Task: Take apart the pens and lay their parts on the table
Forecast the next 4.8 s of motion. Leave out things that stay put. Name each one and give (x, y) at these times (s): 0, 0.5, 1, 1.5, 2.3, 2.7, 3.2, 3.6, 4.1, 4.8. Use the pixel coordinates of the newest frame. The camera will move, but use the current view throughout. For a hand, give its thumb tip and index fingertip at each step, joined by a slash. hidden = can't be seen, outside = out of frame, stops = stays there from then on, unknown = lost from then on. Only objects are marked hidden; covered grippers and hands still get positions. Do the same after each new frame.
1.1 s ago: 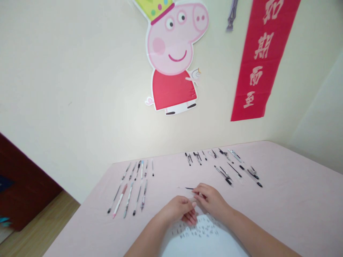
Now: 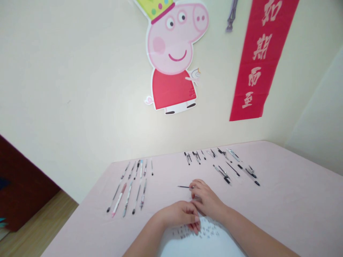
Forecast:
thin black ink refill: (184, 187) (183, 187) (191, 179) (208, 170) (210, 169) stops
left hand: (202, 219)/(198, 225) (203, 217)/(197, 221) (192, 194)/(191, 200) (189, 198)/(191, 203) (189, 199)/(191, 203) (188, 199)/(191, 203) (188, 198)/(191, 203) (188, 199)/(191, 203) (185, 194)/(189, 195) (173, 183)/(174, 186)
right hand: (194, 200)/(193, 201) (193, 198)/(183, 192) (200, 189)/(191, 181) (214, 184)/(206, 171) (215, 183)/(208, 171) (214, 182)/(207, 172) (217, 180)/(211, 168) (214, 181)/(209, 169) (200, 189)/(192, 180) (193, 202)/(186, 191)

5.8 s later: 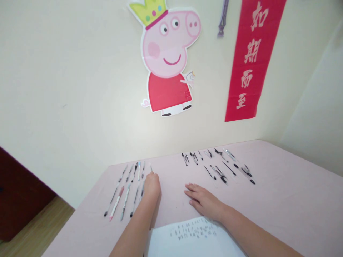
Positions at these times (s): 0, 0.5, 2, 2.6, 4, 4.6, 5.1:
clear pen with black end: (152, 170) (172, 182) (174, 192) (170, 197) (166, 196) (163, 190) (166, 194)
left hand: (154, 180)/(157, 181) (165, 194)/(167, 193) (174, 199)/(177, 198) (174, 199)/(175, 202) (172, 201)/(173, 190) (168, 190)/(168, 193) (159, 185)/(161, 186)
right hand: (191, 202)/(184, 192) (191, 201)/(184, 191) (176, 191)/(178, 195) (178, 196)/(177, 198) (180, 192)/(179, 192) (183, 192)/(180, 191) (180, 188)/(180, 193)

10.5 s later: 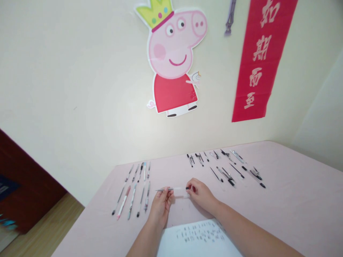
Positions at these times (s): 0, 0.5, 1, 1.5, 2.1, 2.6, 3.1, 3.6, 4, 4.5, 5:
clear pen with black end: (173, 189) (171, 189) (172, 191) (172, 190) (153, 188) (181, 197) (185, 196) (184, 197) hidden hidden hidden
thin black ink refill: hidden hidden hidden hidden (180, 183) (180, 188) (180, 188) (177, 189) (177, 189) (176, 187) (179, 164)
left hand: (168, 189)/(168, 188) (168, 188)/(169, 188) (172, 188)/(172, 188) (171, 188)/(171, 188) (155, 185)/(156, 187) (181, 196)/(181, 198) (184, 198)/(180, 202) (184, 202)/(182, 209) stops
right hand: (189, 191)/(187, 190) (190, 190)/(186, 189) (185, 194)/(183, 194) (186, 193)/(183, 193) (197, 185)/(194, 187) (193, 185)/(190, 185) (190, 190)/(185, 187) (187, 200)/(178, 194) (187, 197)/(178, 192) (186, 194)/(175, 190) (180, 172)/(177, 164)

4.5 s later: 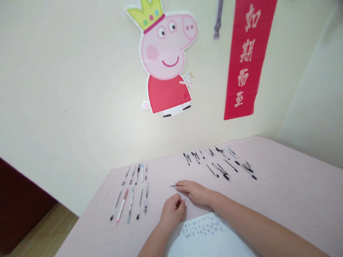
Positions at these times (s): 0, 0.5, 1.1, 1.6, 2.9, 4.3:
thin black ink refill: (175, 186) (176, 163) (178, 156) (179, 156) (181, 159) (181, 159)
grey patterned pen: (146, 199) (146, 199) (146, 199) (146, 199) hidden (175, 189)
left hand: (183, 201)/(183, 208) (183, 201)/(182, 208) (183, 201)/(182, 208) (183, 201)/(182, 208) (159, 192)/(159, 195) (170, 191)/(171, 189)
right hand: (185, 192)/(174, 189) (178, 171)/(174, 164) (178, 163)/(176, 157) (178, 167)/(176, 160) (185, 207)/(177, 198) (186, 205)/(177, 197)

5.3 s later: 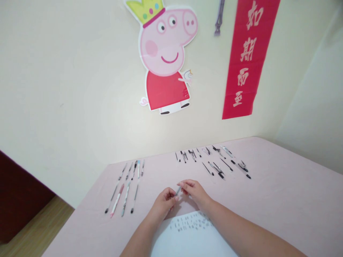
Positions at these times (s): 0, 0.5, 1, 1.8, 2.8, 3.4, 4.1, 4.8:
left hand: (180, 196)/(175, 198) (179, 195)/(176, 199) (177, 194)/(176, 198) (172, 193)/(173, 192) (171, 192)/(173, 191) stops
right hand: (180, 183)/(178, 186) (181, 183)/(178, 186) (181, 182)/(177, 184) (183, 181)/(186, 192) (181, 185)/(183, 193) (181, 184)/(183, 193) (181, 184)/(182, 188) (183, 187)/(181, 185)

